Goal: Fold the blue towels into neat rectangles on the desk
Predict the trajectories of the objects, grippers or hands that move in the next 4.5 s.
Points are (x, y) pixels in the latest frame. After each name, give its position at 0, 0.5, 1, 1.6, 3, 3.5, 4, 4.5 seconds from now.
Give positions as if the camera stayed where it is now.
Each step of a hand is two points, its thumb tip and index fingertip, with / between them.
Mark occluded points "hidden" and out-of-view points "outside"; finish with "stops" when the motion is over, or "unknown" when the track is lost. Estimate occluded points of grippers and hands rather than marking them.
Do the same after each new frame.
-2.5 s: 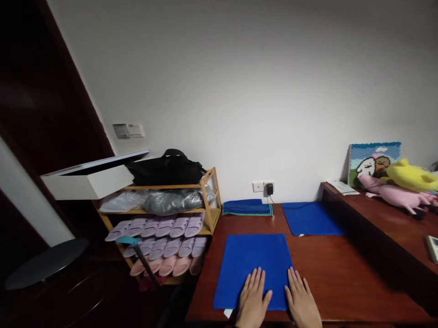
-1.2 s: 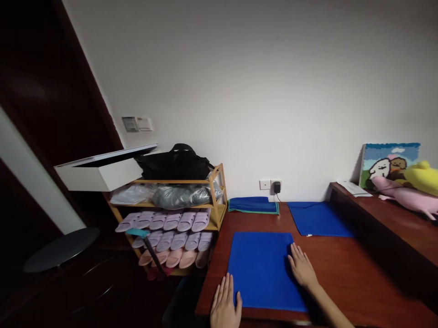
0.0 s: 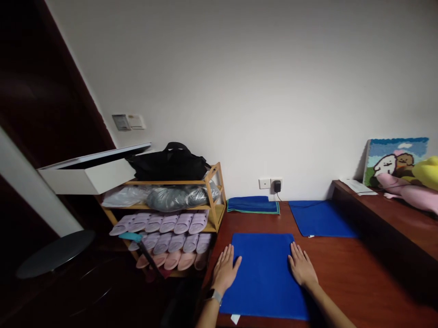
left hand: (241, 258)/(234, 246) (237, 256)/(232, 246) (257, 249)/(255, 239) (255, 239)/(250, 230) (256, 241)/(251, 232) (234, 252)/(232, 242) (234, 251)/(234, 244) (235, 248)/(236, 240)
right hand: (289, 255)/(291, 244) (287, 244)/(289, 235) (287, 243)/(289, 234) (288, 243)/(289, 234) (287, 243)/(289, 234) (288, 244)/(289, 234) (289, 247)/(290, 236) (288, 256)/(290, 244)

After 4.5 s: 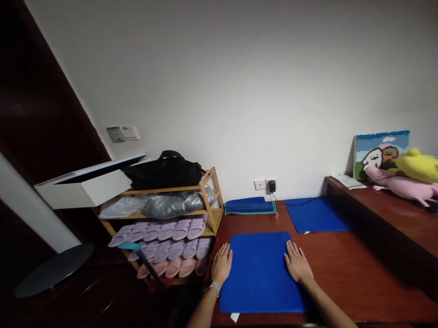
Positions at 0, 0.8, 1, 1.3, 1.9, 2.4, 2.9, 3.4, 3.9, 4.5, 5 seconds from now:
left hand: (233, 249)/(235, 241) (239, 258)/(233, 247) (236, 259)/(229, 248) (235, 259)/(229, 248) (247, 252)/(243, 239) (273, 242)/(269, 232) (234, 245)/(229, 238) (231, 261)/(232, 254) (233, 262)/(231, 254) (288, 260)/(285, 247) (240, 260)/(232, 249)
right hand: (285, 252)/(287, 241) (286, 252)/(288, 241) (286, 253)/(288, 242) (285, 242)/(286, 232) (283, 240)/(286, 230) (284, 240)/(285, 230) (284, 240)/(286, 230) (284, 239)/(286, 230) (288, 260)/(291, 247) stops

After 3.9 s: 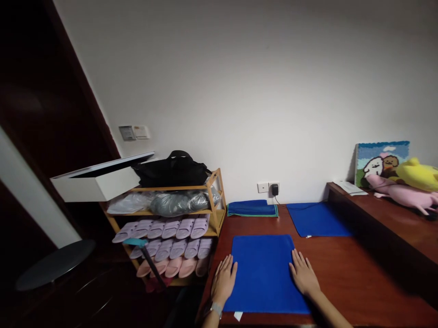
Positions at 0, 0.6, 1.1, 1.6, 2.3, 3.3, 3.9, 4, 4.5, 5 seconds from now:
left hand: (236, 263)/(234, 255) (290, 263)/(287, 251) (242, 261)/(234, 250) (241, 262)/(234, 251) (282, 273)/(277, 256) (242, 281)/(235, 265) (303, 293)/(300, 273) (294, 292)/(289, 272) (237, 293)/(233, 274) (244, 283)/(240, 267)
right hand: (290, 263)/(293, 251) (291, 264)/(291, 251) (291, 263)/(292, 250) (292, 275)/(294, 261) (292, 278)/(294, 263) (295, 292)/(295, 275) (297, 296)/(291, 276) (296, 294)/(293, 275) (295, 288)/(295, 272) (291, 269)/(292, 257)

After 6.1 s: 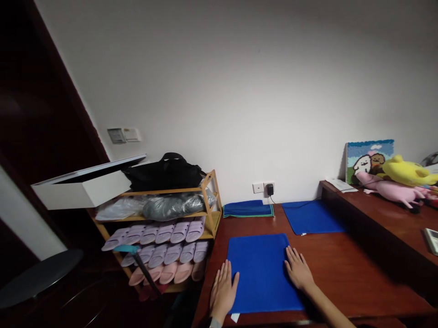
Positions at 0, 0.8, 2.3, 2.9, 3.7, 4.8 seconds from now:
left hand: (238, 274)/(230, 261) (253, 260)/(248, 247) (224, 259)/(225, 252) (225, 258)/(225, 251) (280, 261)/(278, 249) (236, 265)/(229, 254)
right hand: (286, 260)/(287, 248) (281, 244)/(283, 235) (282, 247)/(284, 237) (287, 271)/(288, 257) (287, 270)/(288, 256) (284, 248)/(284, 238)

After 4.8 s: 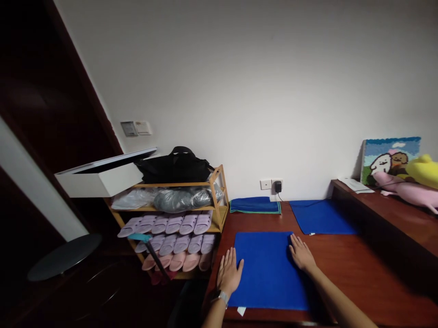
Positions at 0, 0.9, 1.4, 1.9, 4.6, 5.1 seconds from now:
left hand: (242, 260)/(235, 248) (280, 244)/(275, 234) (249, 239)/(243, 232) (264, 239)/(259, 230) (242, 258)/(238, 247) (242, 255)/(239, 244)

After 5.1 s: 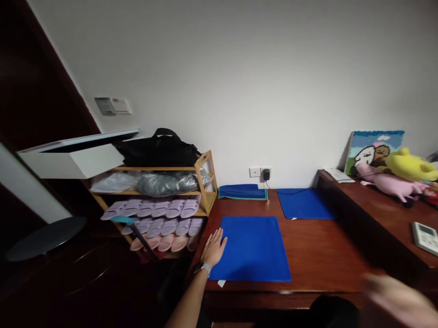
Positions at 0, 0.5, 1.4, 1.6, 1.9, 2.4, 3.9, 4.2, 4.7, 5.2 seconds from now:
left hand: (226, 239)/(224, 229) (225, 239)/(224, 230) (228, 272)/(226, 254) (218, 277)/(215, 258) (261, 271)/(262, 251) (227, 274)/(224, 256) (223, 270)/(219, 255) (242, 260)/(240, 244) (251, 254)/(246, 241) (228, 254)/(220, 243)

